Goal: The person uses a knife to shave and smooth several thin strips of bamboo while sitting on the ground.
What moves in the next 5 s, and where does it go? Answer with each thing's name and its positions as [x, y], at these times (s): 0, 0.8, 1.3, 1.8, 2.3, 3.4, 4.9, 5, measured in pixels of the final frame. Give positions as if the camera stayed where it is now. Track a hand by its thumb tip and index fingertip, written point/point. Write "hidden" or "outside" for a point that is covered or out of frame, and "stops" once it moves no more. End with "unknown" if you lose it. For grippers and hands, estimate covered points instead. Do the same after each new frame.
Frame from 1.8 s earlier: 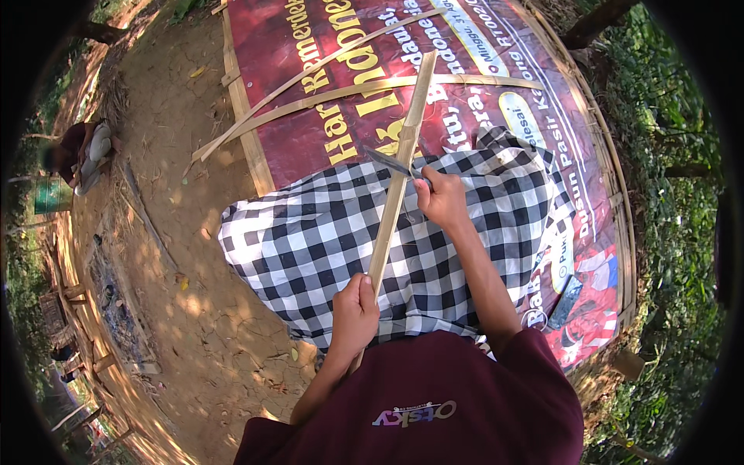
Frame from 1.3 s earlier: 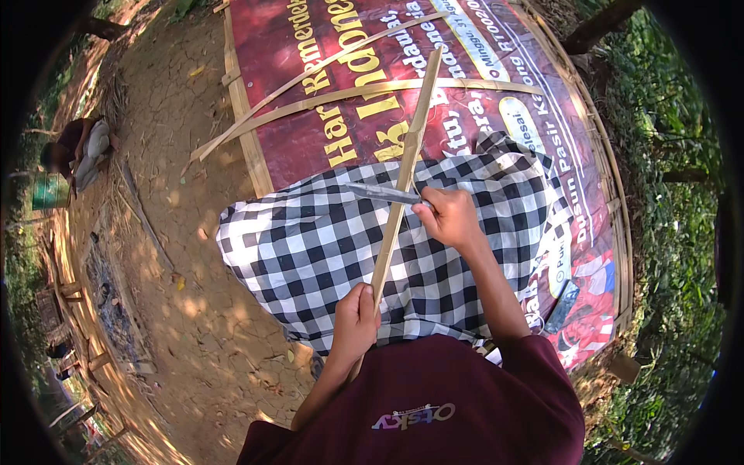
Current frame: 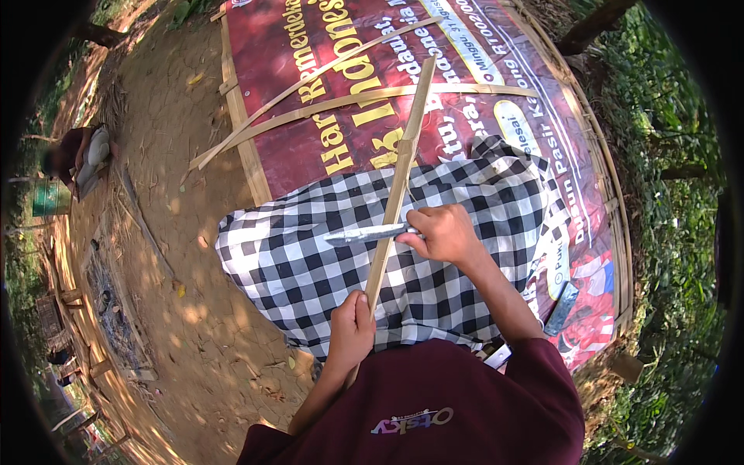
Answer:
flat bamboo strip: [392, 217] [405, 216] [413, 209] [407, 212] [399, 201] [401, 207] [404, 203] [395, 201]
knife with wooden handle: [392, 230] [420, 197] [438, 162] [431, 173] [395, 243] [424, 167] [422, 194] [403, 228]
right hand: [397, 236]/[420, 225] [422, 205]/[441, 211] [436, 169]/[457, 172] [438, 183]/[444, 211] [402, 252]/[422, 249] [427, 172]/[445, 181] [425, 205]/[441, 208] [408, 233]/[427, 228]

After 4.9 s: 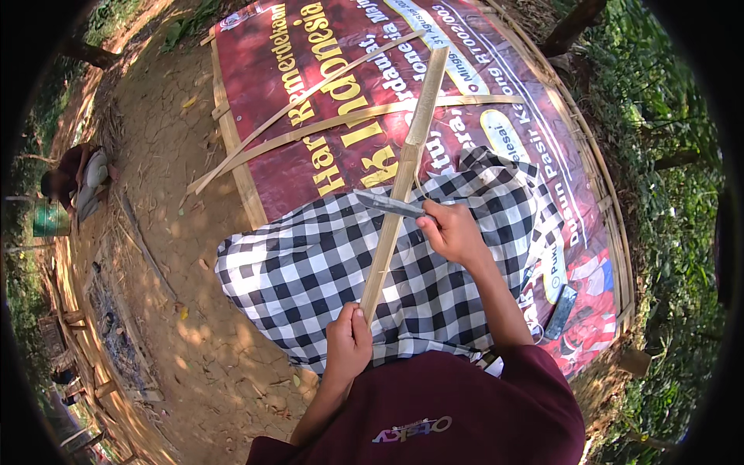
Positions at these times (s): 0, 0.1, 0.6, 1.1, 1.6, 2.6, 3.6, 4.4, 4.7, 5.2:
flat bamboo strip: [393, 221] [384, 219] [376, 227] [372, 217] [396, 224] [387, 225] [380, 226] [394, 228] stops
knife with wooden handle: [410, 210] [393, 245] [393, 181] [373, 256] [420, 176] [411, 169] [467, 171] [473, 164] [468, 176] [469, 182]
right hand: [413, 221]/[430, 223] [398, 250]/[417, 243] [398, 190]/[406, 206] [382, 260]/[402, 252] [419, 187]/[427, 200] [416, 178]/[433, 189] [411, 188]/[428, 156] [431, 170]/[427, 169] [443, 168]/[444, 176] [454, 196]/[467, 183]

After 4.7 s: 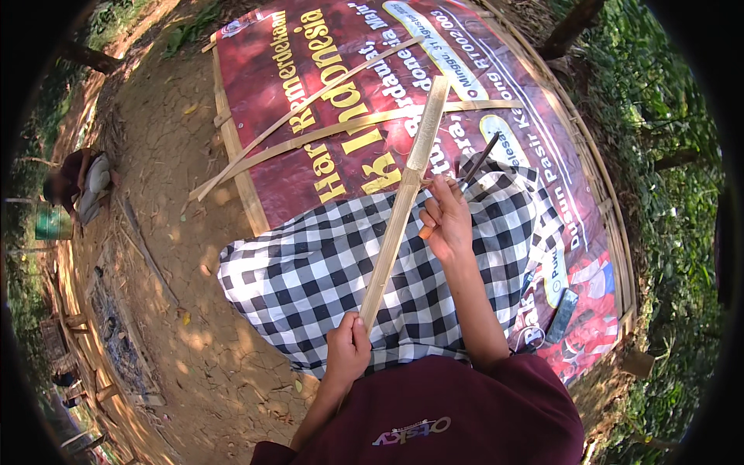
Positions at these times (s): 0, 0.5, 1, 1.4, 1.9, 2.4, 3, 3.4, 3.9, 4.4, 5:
knife with wooden handle: [466, 183] [467, 189] [454, 191] [430, 197] [453, 196] [456, 197] [447, 179] [459, 187] [460, 189] [466, 181] [441, 189]
right hand: [441, 175]/[443, 183] [453, 203]/[466, 189] [445, 204]/[452, 205] [430, 213]/[437, 199] [445, 205]/[442, 188] [434, 203]/[424, 202] [430, 202]/[438, 200] [437, 196]/[437, 201] [434, 191]/[434, 196] [431, 194]/[431, 200] [418, 205]/[417, 215]

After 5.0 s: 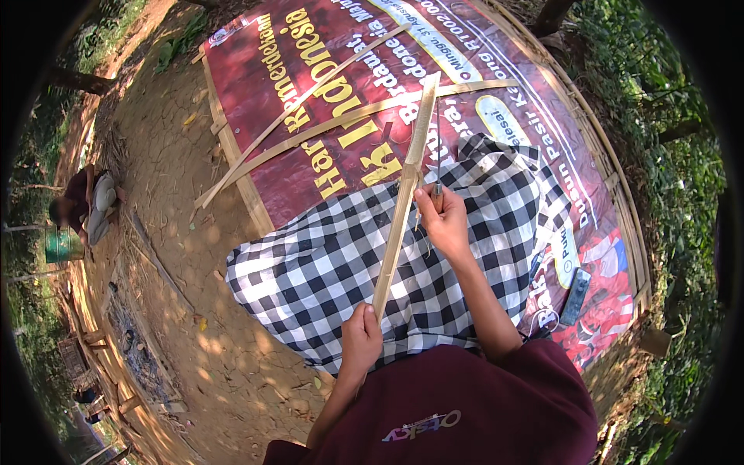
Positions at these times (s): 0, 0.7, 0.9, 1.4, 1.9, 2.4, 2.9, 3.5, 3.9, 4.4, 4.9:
flat bamboo strip: [398, 230] [404, 242] [393, 238] [371, 226] [350, 244] [356, 216] [361, 226] [346, 251] [340, 246] [340, 252] [337, 252]
knife with wooden handle: [438, 174] [472, 157] [433, 162] [387, 255] [463, 131] [347, 301] [365, 273] [417, 192] [360, 285] [395, 214] [354, 289]
left hand: [372, 307]/[375, 319] [360, 313]/[369, 332] [357, 311]/[366, 327] [348, 299]/[359, 317] [331, 319]/[344, 336] [338, 287]/[354, 301] [343, 291]/[359, 307] [338, 309]/[354, 325] [339, 299]/[351, 307] [345, 313]/[353, 317] [336, 302]/[347, 310]
right hand: [416, 192]/[416, 203] [443, 182]/[444, 198] [433, 183]/[444, 179] [399, 262]/[413, 252] [468, 139]/[475, 148] [359, 302]/[374, 286] [377, 275]/[392, 266] [417, 210]/[430, 216] [373, 289]/[390, 282] [408, 222]/[425, 222] [369, 295]/[384, 289]

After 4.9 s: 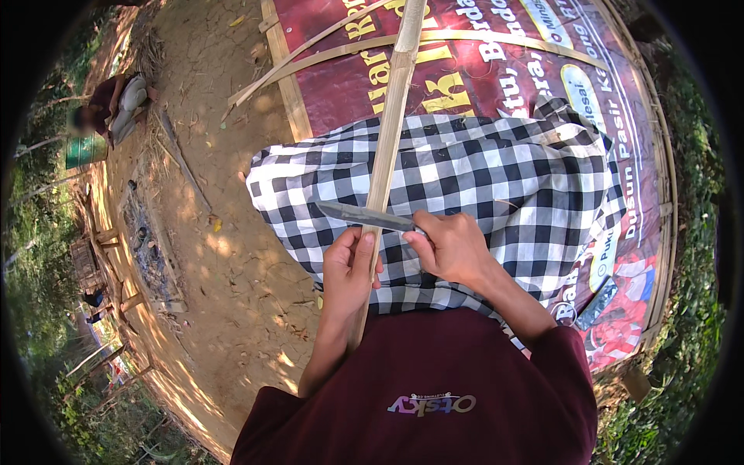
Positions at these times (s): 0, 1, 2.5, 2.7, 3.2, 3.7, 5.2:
flat bamboo strip: [382, 174] [384, 184] [452, 187] [400, 180] [391, 148] [429, 172] [489, 174]
knife with wooden handle: [393, 221] [397, 230] [512, 65] [641, 99] [409, 186] [522, 70] [536, 130]
left hand: [368, 231]/[378, 243] [367, 238]/[378, 262] [400, 273]/[409, 300] [362, 278]/[376, 300] [360, 235]/[370, 258] [386, 256]/[391, 279] [425, 255]/[417, 279]
right hand: [408, 232]/[426, 230] [414, 234]/[432, 234] [532, 106]/[546, 117] [638, 95]/[630, 113] [429, 197]/[451, 189] [520, 91]/[526, 109] [542, 157]/[552, 172]

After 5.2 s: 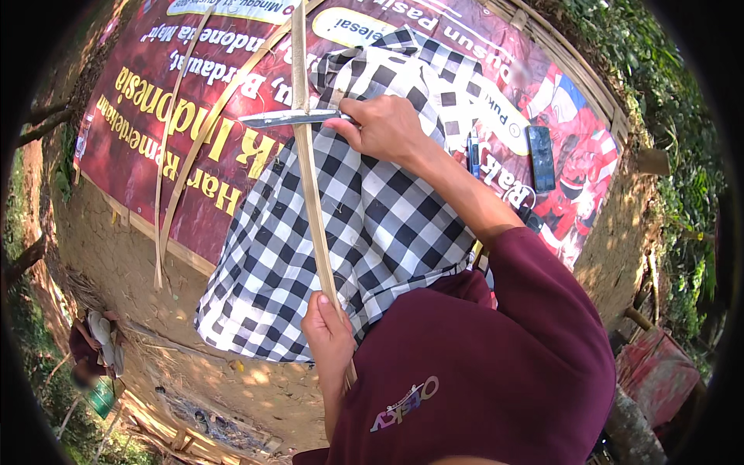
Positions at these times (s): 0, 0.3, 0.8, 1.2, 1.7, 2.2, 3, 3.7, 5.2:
flat bamboo strip: [312, 198] [342, 196] [343, 195] [343, 197] [342, 198] [344, 198] [347, 194] [307, 191] [291, 226]
knife with wooden handle: [322, 115] [362, 133] [368, 134] [368, 134] [368, 134] [368, 134] [364, 127] [318, 261] [294, 198]
left hand: [321, 304]/[336, 323] [338, 289]/[354, 305] [334, 282]/[350, 297] [336, 282]/[353, 295] [336, 281]/[353, 294] [337, 281]/[354, 294] [336, 286]/[348, 301] [313, 290]/[327, 305] [304, 319]/[323, 331]
right hand: [326, 144]/[354, 138] [402, 130]/[418, 102] [528, 165]/[559, 159] [528, 167]/[556, 156] [527, 167]/[556, 157] [528, 166]/[561, 160] [383, 147]/[390, 138] [335, 254]/[350, 231] [303, 217]/[325, 202]

